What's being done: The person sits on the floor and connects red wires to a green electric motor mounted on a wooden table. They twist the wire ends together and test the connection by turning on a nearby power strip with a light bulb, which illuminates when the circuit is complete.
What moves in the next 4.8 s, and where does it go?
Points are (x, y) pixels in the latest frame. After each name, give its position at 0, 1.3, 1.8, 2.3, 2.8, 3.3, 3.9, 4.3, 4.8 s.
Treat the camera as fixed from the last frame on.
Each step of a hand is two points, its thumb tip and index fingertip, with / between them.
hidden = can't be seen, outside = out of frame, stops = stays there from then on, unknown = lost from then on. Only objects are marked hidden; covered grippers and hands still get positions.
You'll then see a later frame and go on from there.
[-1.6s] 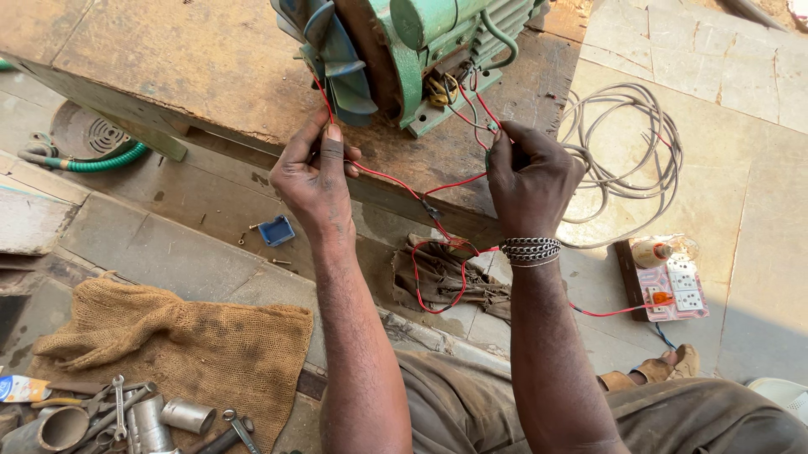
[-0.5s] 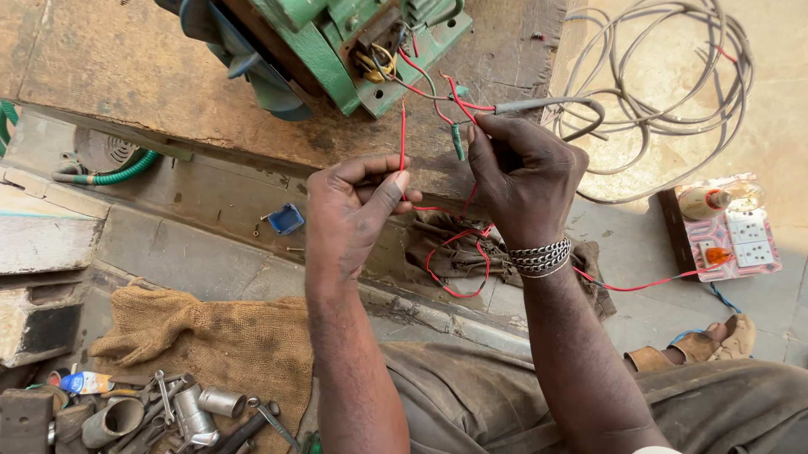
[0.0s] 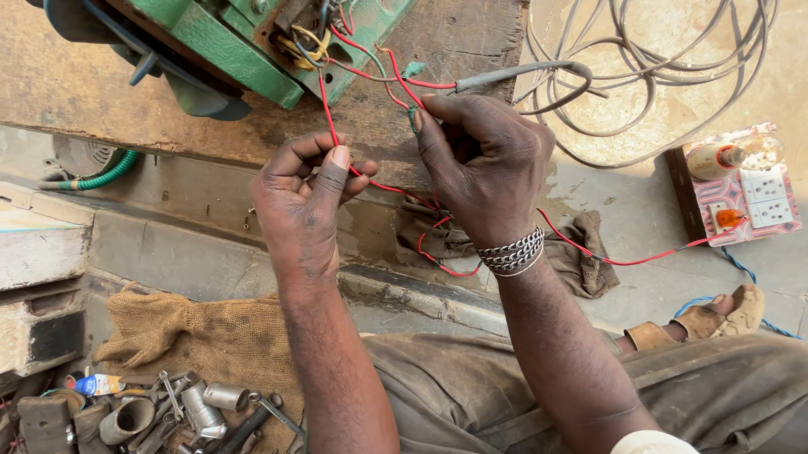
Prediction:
red twin test wire: (423, 202) (421, 196) (454, 177) (439, 187) (370, 272) (370, 280) (378, 272) stops
left hand: (342, 149)/(340, 140) (301, 142)/(298, 132) (314, 140)/(310, 127) (308, 136)/(303, 121) (290, 163)/(284, 140) (270, 173)/(268, 154) (278, 165)/(277, 146) stops
right hand: (423, 112)/(429, 103) (455, 116)/(462, 124) (489, 108)/(503, 106) (465, 126)/(477, 114) (371, 169)/(381, 155) (323, 147)/(336, 141) (327, 134)/(340, 134) (333, 136)/(344, 132) (334, 134)/(346, 131)

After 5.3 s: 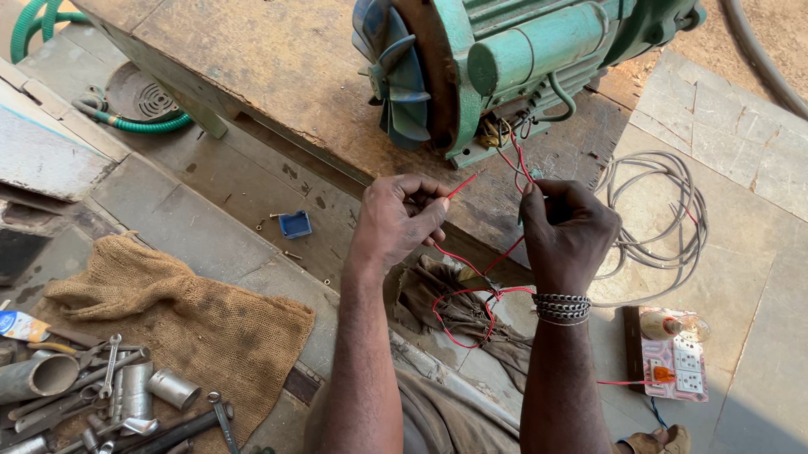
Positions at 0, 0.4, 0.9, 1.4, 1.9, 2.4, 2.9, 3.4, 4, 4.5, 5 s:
red twin test wire: (486, 277) (420, 250) (386, 227) (391, 225) (427, 228) (430, 230) (442, 249) (465, 253) stops
left hand: (444, 199)/(447, 190) (333, 147)/(334, 135) (349, 136)/(349, 128) (351, 122)/(351, 109) (357, 121)/(355, 108) (358, 119)/(355, 108) (370, 165)/(373, 158) (404, 166)/(402, 166) (410, 174)/(410, 173) (405, 167)/(406, 165) (407, 166)/(407, 166)
right hand: (533, 184)/(534, 189) (501, 218)/(496, 211) (442, 208)/(439, 201) (454, 209)/(457, 192) (531, 189)/(531, 191) (522, 174)/(527, 169) (521, 168)/(524, 162) (519, 169)/(522, 163) stops

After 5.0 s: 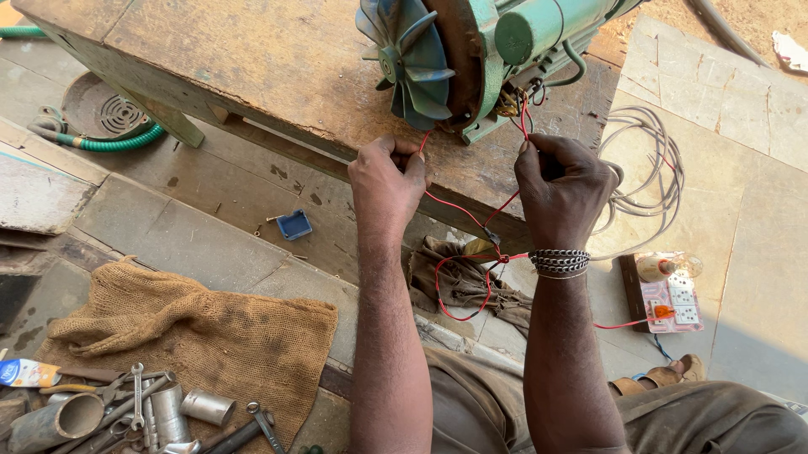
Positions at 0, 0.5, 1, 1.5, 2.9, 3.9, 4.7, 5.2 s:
red twin test wire: (491, 236) (495, 237) (496, 236) (486, 240) (661, 353) (754, 429) (681, 328) (644, 282)
pink socket board with light bulb: (663, 293) (663, 293) (663, 293) (663, 293) (663, 293) (663, 293) (663, 293) (644, 255)
left hand: (418, 155)/(418, 155) (417, 156)/(416, 155) (418, 156)/(415, 157) (417, 156)/(416, 157) (653, 281)/(649, 271) outside/(780, 451) (562, 241)/(542, 229) (589, 269)/(591, 252)
right hand: (531, 144)/(532, 141) (556, 154)/(556, 153) (542, 141)/(541, 146) (528, 146)/(527, 147) (806, 357)/(801, 352) (727, 427)/(717, 410) (727, 328)/(708, 323) (727, 319)/(717, 310)

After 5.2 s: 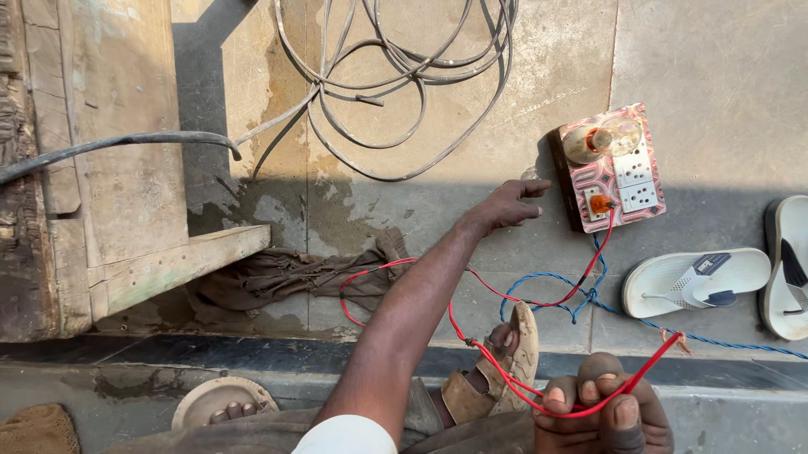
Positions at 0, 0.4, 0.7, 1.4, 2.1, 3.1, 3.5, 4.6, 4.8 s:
red twin test wire: (471, 342) (471, 359) (469, 355) (561, 344) (498, 302) (475, 243) (480, 237) (491, 237) (489, 236)
coiled grey cable: (385, 69) (408, 99) (402, 101) (393, 117) stops
pink socket board with light bulb: (609, 169) (657, 190) stops
left hand: (530, 208)/(537, 171) (471, 193)/(483, 184) (387, 236)/(398, 223) (534, 356)/(522, 340) (461, 211)/(463, 203) (447, 160)/(443, 164) (445, 166)/(442, 169) (451, 155)/(450, 162) (452, 156)/(450, 161)
right hand: (626, 407)/(609, 386) (614, 425)/(596, 408) (596, 429)/(578, 411) (594, 343)/(581, 327) (584, 275)/(585, 262) (521, 172)/(518, 168) (511, 171)/(510, 168) (513, 179)/(512, 179) (513, 180)/(512, 180)

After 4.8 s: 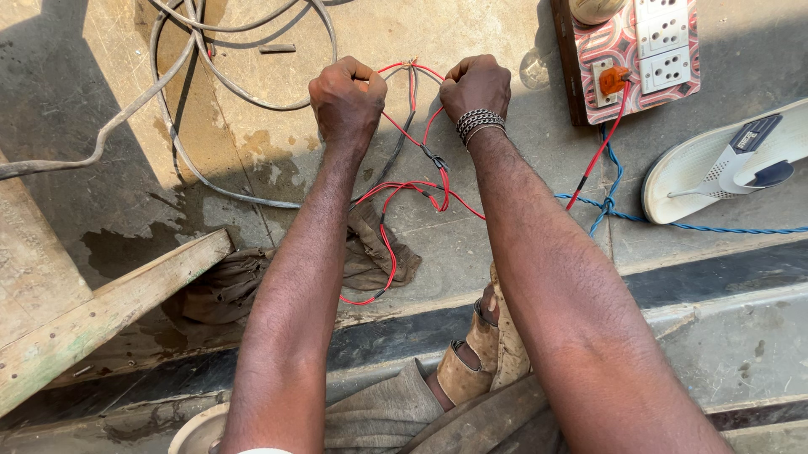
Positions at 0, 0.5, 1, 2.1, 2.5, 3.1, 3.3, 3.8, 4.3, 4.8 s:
red twin test wire: (438, 161) (433, 163) (444, 165) (420, 162) (419, 162) (413, 170) (412, 170) (415, 163) stops
left hand: (368, 76)/(368, 83) (370, 72)/(368, 82) (374, 71)/(374, 81) (347, 86)/(347, 95) (347, 87)/(346, 97) (347, 89)/(345, 96) (347, 90)/(345, 99) (343, 91)/(343, 98) (345, 89)/(344, 97) (339, 77)/(337, 84)
right hand: (451, 85)/(450, 86) (452, 82)/(451, 85) (464, 71)/(457, 72) (429, 63)/(430, 64) (431, 66)/(431, 69) (406, 57)/(413, 59) (403, 54)/(409, 59) (414, 55)/(418, 61) stops

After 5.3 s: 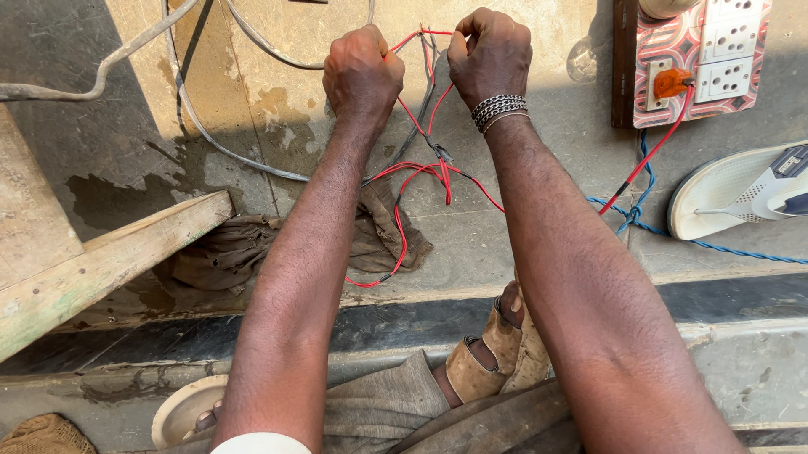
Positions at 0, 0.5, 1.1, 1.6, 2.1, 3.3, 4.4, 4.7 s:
red twin test wire: (442, 154) (456, 148) (472, 208) (482, 228) (443, 202) (451, 209) (465, 217) (477, 211)
left hand: (378, 50)/(376, 58) (387, 39)/(379, 48) (421, 98)/(425, 97) (442, 114)/(454, 112) (417, 103)/(425, 93) (421, 98)/(419, 97) (425, 100)/(428, 101) (412, 104)/(420, 104)
right hand: (461, 34)/(463, 41) (470, 13)/(471, 25) (447, 75)/(455, 77) (497, 115)/(498, 107) (429, 125)/(433, 130) (775, 79)/outside (429, 155)/(446, 150) (442, 133)/(449, 138)

